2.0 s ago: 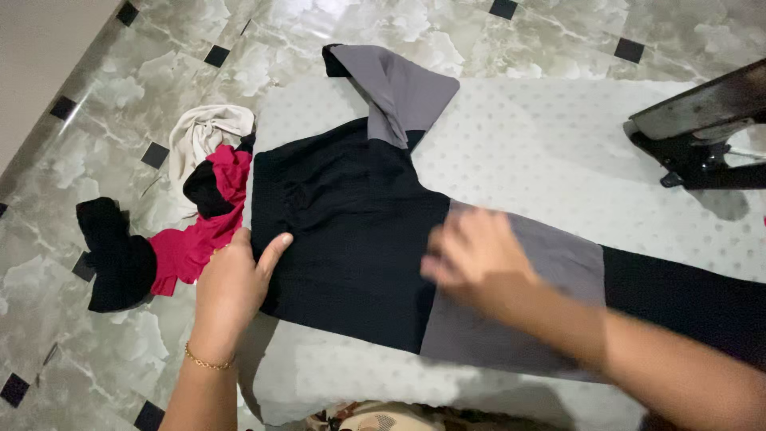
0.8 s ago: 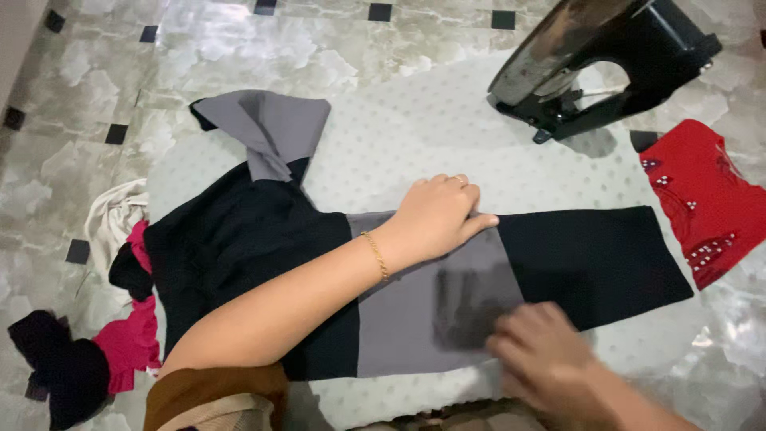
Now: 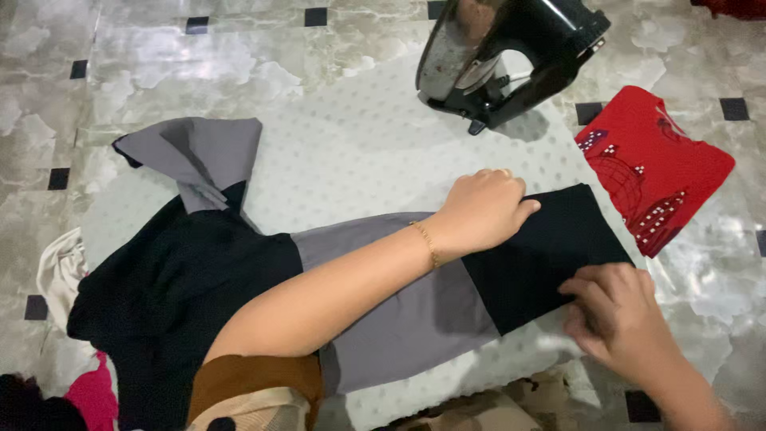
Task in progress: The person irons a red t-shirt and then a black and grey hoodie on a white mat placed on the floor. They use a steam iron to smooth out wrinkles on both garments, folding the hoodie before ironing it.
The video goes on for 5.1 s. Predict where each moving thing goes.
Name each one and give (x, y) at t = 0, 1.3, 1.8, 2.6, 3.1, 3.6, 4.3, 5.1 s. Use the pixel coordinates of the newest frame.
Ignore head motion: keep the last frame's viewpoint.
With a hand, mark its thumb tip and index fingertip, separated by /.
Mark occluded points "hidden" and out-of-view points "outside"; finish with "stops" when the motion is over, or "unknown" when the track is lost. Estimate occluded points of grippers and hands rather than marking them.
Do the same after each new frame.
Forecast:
black steam iron: (503, 57) (503, 57) (503, 57) (393, 196) (285, 269) (357, 262) (214, 290) (297, 310)
black and grey garment: (305, 314) (303, 295) (306, 310) stops
left hand: (536, 210)/(509, 206) (569, 292)/(565, 260) (570, 359)/(576, 274) (166, 267)/(117, 288) (294, 402)/(300, 382) (305, 405)/(308, 393) (297, 412)/(296, 405) (302, 417)/(303, 401)
right hand: (573, 317)/(567, 290) (607, 264)/(642, 242) (592, 179)/(615, 133) (418, 224)/(446, 173) (266, 293)/(303, 228) (350, 298)/(350, 220) (199, 313)/(198, 241) (304, 344)/(280, 270)

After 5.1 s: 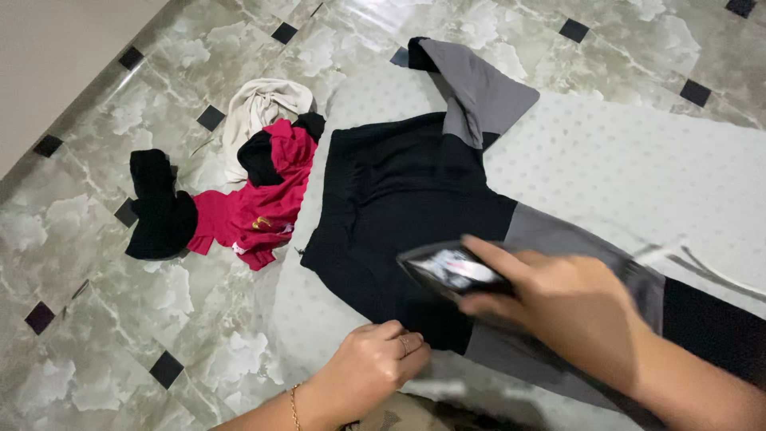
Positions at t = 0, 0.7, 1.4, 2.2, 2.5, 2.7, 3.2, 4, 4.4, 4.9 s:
black steam iron: (503, 287) (531, 335) (409, 282) (461, 278) (426, 243) (500, 316) (532, 248) (540, 312) (452, 236) (621, 353)
left hand: (412, 369)/(420, 357) (335, 267)/(306, 240) (307, 255)/(297, 258) (337, 190)/(315, 205) (338, 189)/(314, 204) (339, 193)/(314, 211) (337, 194)/(314, 216) (330, 197)/(312, 221) (331, 197)/(311, 200) (432, 290)/(408, 286)
right hand: (469, 315)/(469, 237) (501, 375)/(489, 300) (366, 323)/(367, 255) (421, 320)/(416, 245) (377, 283)/(378, 213) (461, 366)/(444, 284) (478, 261)/(493, 200) (499, 350)/(495, 260) (393, 256)/(413, 190) (581, 381)/(583, 297)

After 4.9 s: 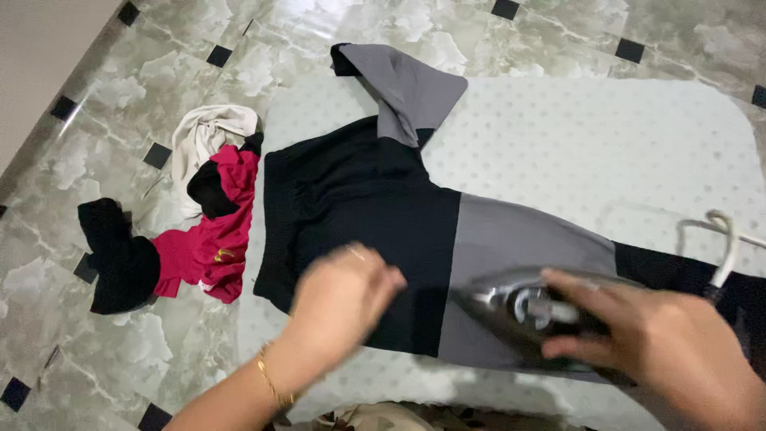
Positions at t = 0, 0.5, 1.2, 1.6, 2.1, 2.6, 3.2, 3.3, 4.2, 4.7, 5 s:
black steam iron: (580, 317) (545, 215) (581, 235) (561, 237) (662, 303) (595, 331) (573, 239) (565, 220) (534, 213) (600, 337) (668, 356)
left hand: (399, 284)/(376, 283) (514, 394)/(527, 367) (530, 397)/(529, 363) (474, 387)/(471, 363) (448, 372)/(451, 356) (430, 309)/(435, 202) (412, 340)/(417, 208) (413, 340)/(414, 206) (414, 342)/(392, 214) (400, 319)/(390, 218) (457, 292)/(438, 216)
right hand: (550, 349)/(545, 267) (498, 225)/(515, 162) (524, 250)/(545, 188) (500, 257)/(521, 193) (630, 343)/(635, 270) (548, 388)/(546, 307) (515, 259)/(552, 202) (506, 231)/(545, 174) (475, 223)/(516, 175) (558, 379)/(565, 301) (620, 385)/(651, 320)

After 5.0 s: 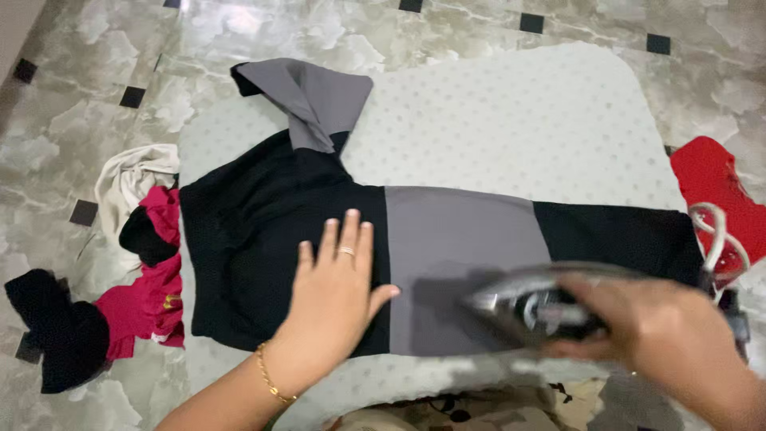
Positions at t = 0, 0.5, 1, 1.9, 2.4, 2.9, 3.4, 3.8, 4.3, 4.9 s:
black steam iron: (589, 311) (625, 223) (672, 245) (587, 192) (588, 194) (652, 267) (611, 299) (695, 277) (600, 250) (611, 289)
left hand: (396, 293)/(364, 223) (456, 340)/(451, 269) (458, 343)/(440, 280) (640, 335)/(645, 304) (654, 348)/(656, 301) (579, 429)/outside (444, 254)/(439, 203) (451, 266)/(442, 208) (469, 428)/(445, 339) (445, 399)/(417, 366)
right hand: (554, 349)/(571, 282) (584, 249)/(604, 185) (637, 278)/(651, 211) (544, 222)/(557, 157) (542, 224)/(556, 160) (630, 323)/(612, 246) (580, 364)/(565, 284) (680, 328)/(665, 261) (553, 291)/(567, 227) (578, 345)/(571, 271)

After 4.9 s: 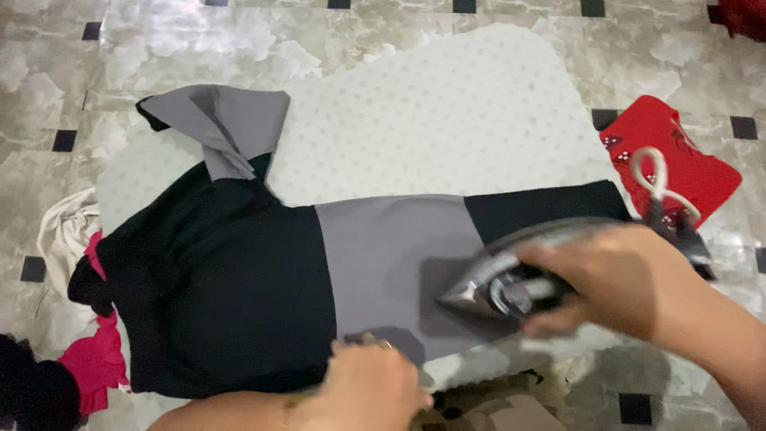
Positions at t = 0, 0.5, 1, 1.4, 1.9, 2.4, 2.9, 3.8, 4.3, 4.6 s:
black steam iron: (563, 273) (455, 219) (507, 277) (608, 227) (602, 268) (415, 197) (450, 274) (394, 293) (317, 245) (337, 257)
left hand: (419, 405)/(390, 374) (317, 301)/(312, 297) (315, 314)/(291, 285) (312, 318)/(287, 289) (310, 317)/(288, 287) (343, 344)/(303, 296) (290, 318)/(256, 286) (189, 241)/(113, 240) (171, 238)/(129, 235) (175, 241)/(139, 237)
right hand: (536, 335)/(526, 259) (398, 252)/(431, 197) (470, 322)/(475, 248) (571, 249)/(596, 192) (573, 311)/(573, 240) (370, 238)/(398, 180) (413, 324)/(426, 255) (359, 352)/(362, 279) (271, 290)/(301, 230) (305, 313)/(325, 248)

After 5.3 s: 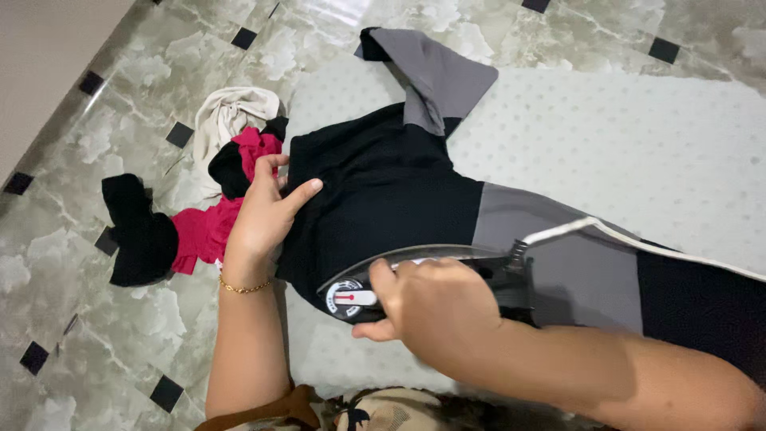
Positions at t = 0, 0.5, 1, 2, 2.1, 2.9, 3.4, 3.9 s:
black steam iron: (413, 290) (616, 318) (553, 200) (750, 342) (691, 348) (759, 322) (629, 225) (704, 341)
left hand: (315, 185)/(290, 160) (339, 199)/(287, 162) (493, 409)/(485, 318) (454, 291)/(439, 229) (449, 285)/(437, 227) (473, 308)/(450, 235) (473, 305)/(446, 233) (458, 326)/(425, 222)
right hand: (362, 342)/(401, 284) (567, 347)/(604, 283) (486, 211)/(543, 168) (706, 378)/(732, 306) (643, 397)/(660, 317) (721, 331)/outside (560, 224)/(622, 189) (639, 360)/(692, 299)

